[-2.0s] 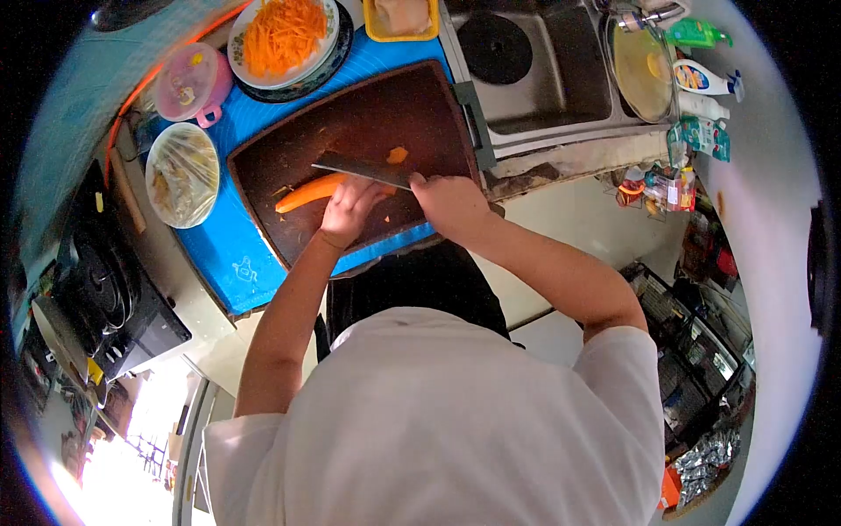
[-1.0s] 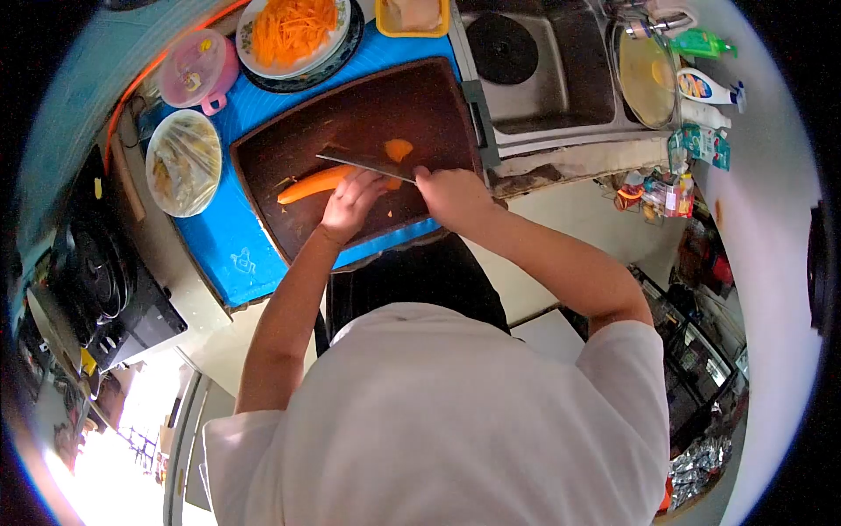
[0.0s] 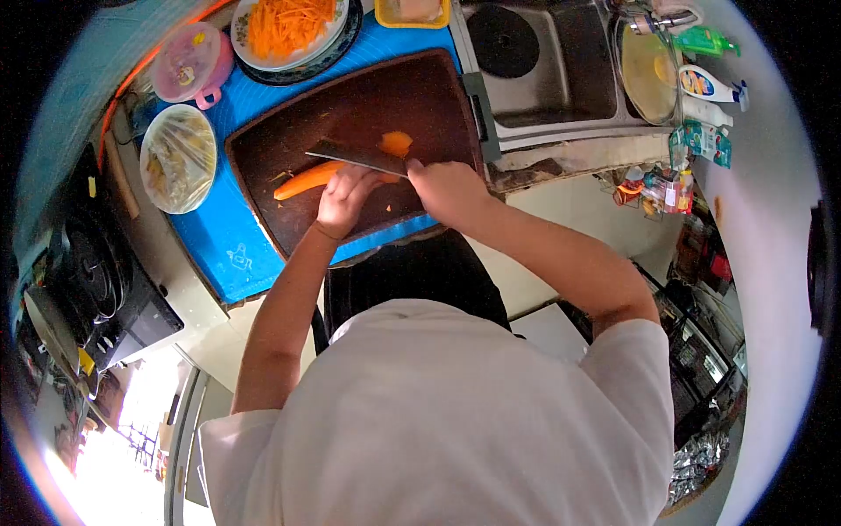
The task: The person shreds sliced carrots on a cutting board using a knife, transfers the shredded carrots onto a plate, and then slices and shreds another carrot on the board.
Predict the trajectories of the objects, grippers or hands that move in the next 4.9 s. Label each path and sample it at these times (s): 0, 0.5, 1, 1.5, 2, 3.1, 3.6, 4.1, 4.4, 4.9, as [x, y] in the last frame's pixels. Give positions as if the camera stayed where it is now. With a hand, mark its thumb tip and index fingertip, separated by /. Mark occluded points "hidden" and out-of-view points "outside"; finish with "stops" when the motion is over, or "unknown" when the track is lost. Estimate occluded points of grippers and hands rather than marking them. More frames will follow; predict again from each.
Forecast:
steel cleaver: [359, 158] [404, 184] [361, 159] [391, 183] [358, 159] [354, 164] [364, 166] [383, 184] [384, 186] [342, 168]
left hand: [372, 187]/[376, 174] [369, 190]/[373, 177] [370, 188]/[374, 174] [361, 192]/[370, 178] [365, 188]/[370, 175] [366, 186]/[368, 173] [368, 187]/[369, 173] [356, 192]/[363, 176] stops
right hand: [427, 186]/[426, 178] [479, 215]/[476, 208] [431, 184]/[429, 176] [466, 216]/[463, 209] [426, 183]/[425, 176] [425, 189]/[425, 182] [429, 183]/[432, 178] [452, 213]/[456, 205] [460, 220]/[456, 209] [416, 193]/[412, 184]

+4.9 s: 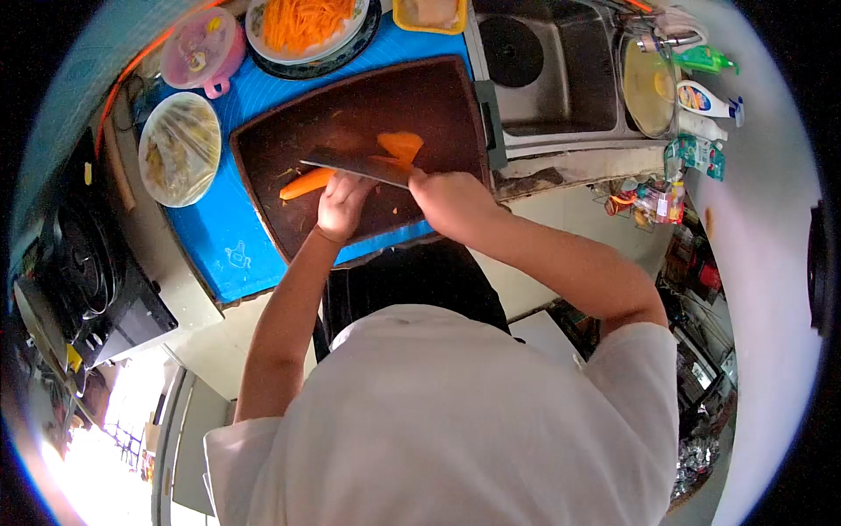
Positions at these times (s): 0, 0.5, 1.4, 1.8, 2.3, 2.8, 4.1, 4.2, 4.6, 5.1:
steel cleaver: [356, 167] [372, 163] [362, 174] [366, 169] [392, 188] [353, 172] [386, 192] [387, 191] [365, 178] [357, 170]
right hand: [430, 196]/[426, 187] [428, 183]/[437, 179] [433, 204]/[430, 193] [432, 194]/[434, 187] [466, 223]/[464, 215] [429, 203]/[427, 193] [463, 229]/[461, 219] [462, 227]/[459, 217] [436, 212]/[435, 203] [424, 204]/[422, 194]

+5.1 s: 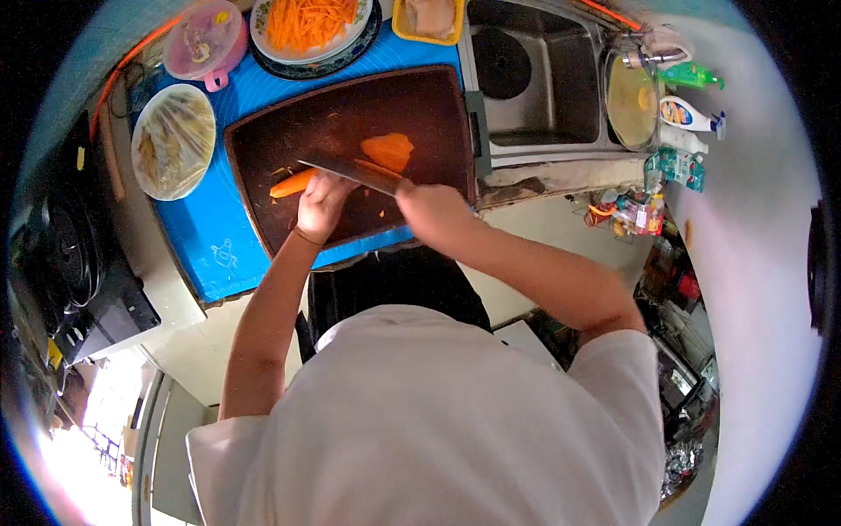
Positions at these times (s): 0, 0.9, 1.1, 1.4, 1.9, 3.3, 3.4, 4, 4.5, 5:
steel cleaver: [350, 171] [368, 180] [375, 191] [373, 190] [346, 175] [375, 184] [372, 184] [342, 166] [357, 176] [355, 165]
right hand: [413, 206]/[411, 197] [420, 211]/[432, 206] [442, 228]/[438, 215] [441, 232]/[440, 221] [416, 208]/[411, 194] [421, 216]/[440, 216] [421, 217]/[437, 217] [388, 193]/[405, 190] [402, 209]/[423, 206] [396, 195]/[414, 189]

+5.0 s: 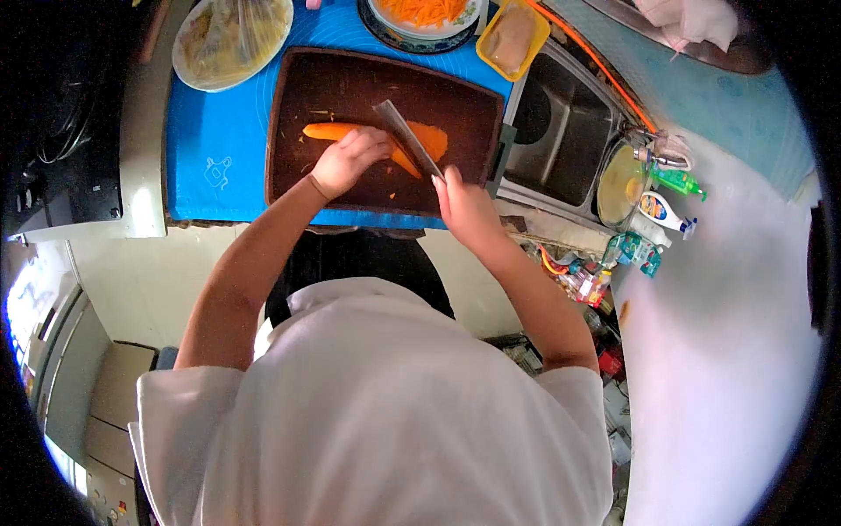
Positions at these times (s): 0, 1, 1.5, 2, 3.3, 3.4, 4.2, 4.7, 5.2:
steel cleaver: [409, 139] [399, 143] [394, 134] [410, 155] [402, 144] [405, 151] [389, 129] [388, 136] [451, 111]
long peeled carrot: [351, 131] [348, 132] [349, 132] [345, 132] [341, 132] [342, 132] [343, 133] [348, 140] [368, 151]
right hand: [435, 181]/[449, 183] [428, 194]/[441, 193] [414, 171]/[430, 175] [442, 202]/[453, 203] [432, 192]/[447, 195] [434, 198]/[449, 202] [413, 176]/[428, 182] [407, 177]/[421, 179] [468, 159]/[478, 162]

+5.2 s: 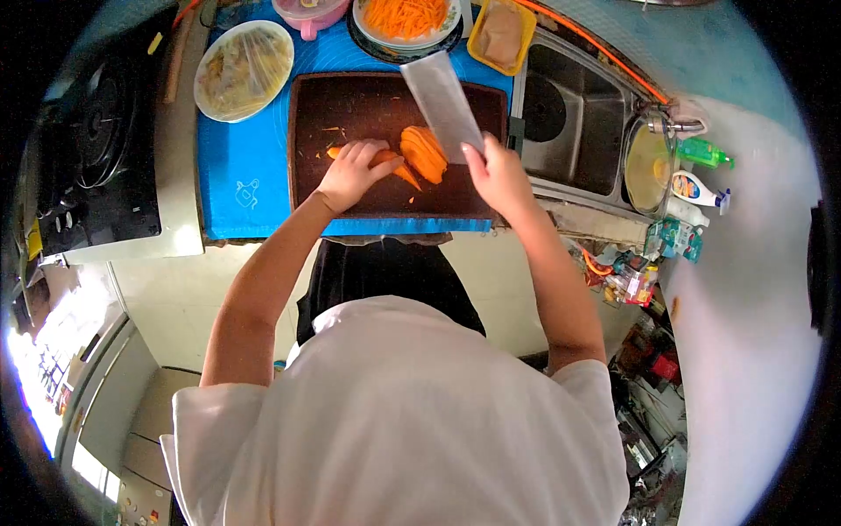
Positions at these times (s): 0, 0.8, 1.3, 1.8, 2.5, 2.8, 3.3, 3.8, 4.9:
steel cleaver: [442, 105] [516, 164] [522, 164] [515, 155] [521, 145] [520, 149] [487, 146] [443, 160] [456, 165]
long peeled carrot: [378, 158] [322, 117] stops
pile of carrot slices: [423, 154] [423, 154] [442, 151] [429, 153] [432, 154] [419, 150] [424, 157] [400, 162] [408, 164]
left hand: [376, 171]/[397, 159] [436, 180]/[433, 110] [455, 175]/[462, 128] [455, 174]/[470, 140] [456, 172]/[460, 129] [452, 175]/[465, 142] [410, 175]/[411, 131] [393, 179]/[395, 148] [381, 181]/[383, 171]
right hand: [466, 147]/[479, 150] [528, 207]/[536, 208] [533, 210]/[539, 209] [531, 199]/[537, 198] [533, 189]/[542, 191] [531, 193]/[539, 195] [479, 232]/[507, 193] [426, 230]/[439, 201] [432, 237]/[447, 209]

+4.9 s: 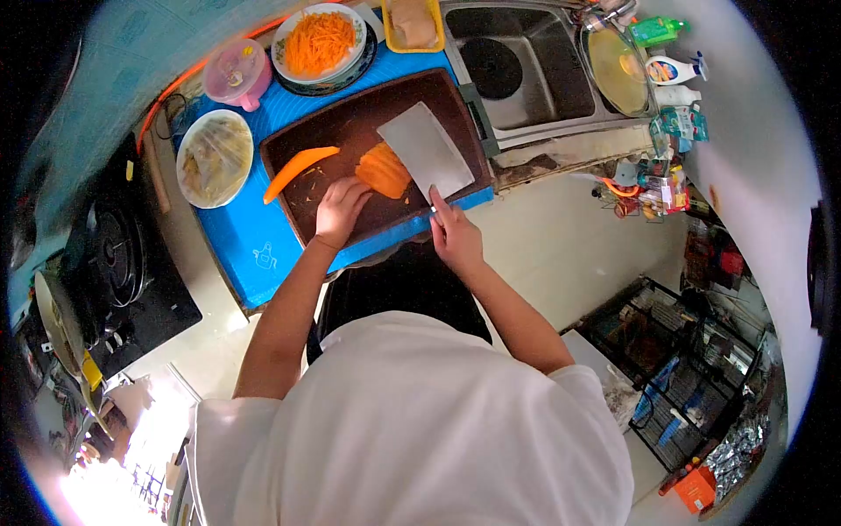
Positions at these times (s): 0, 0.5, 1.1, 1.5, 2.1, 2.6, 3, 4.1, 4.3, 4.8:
steel cleaver: [424, 151] [494, 93] [432, 105] [415, 127] [409, 128] [415, 126] [409, 123] [401, 136] stops
left hand: [367, 196]/[364, 187] [429, 159]/[424, 124] [421, 148]/[421, 128] [418, 155]/[416, 136] [418, 154]/[416, 137] [417, 153]/[416, 133] [417, 154]/[412, 139] [404, 173]/[409, 146] stops
right hand: [435, 225]/[434, 193] [500, 157]/[510, 134] [473, 137]/[474, 132] [471, 152]/[466, 140] [466, 150]/[463, 145] [463, 144]/[464, 141] [453, 141]/[462, 142] [454, 154]/[452, 147] stops

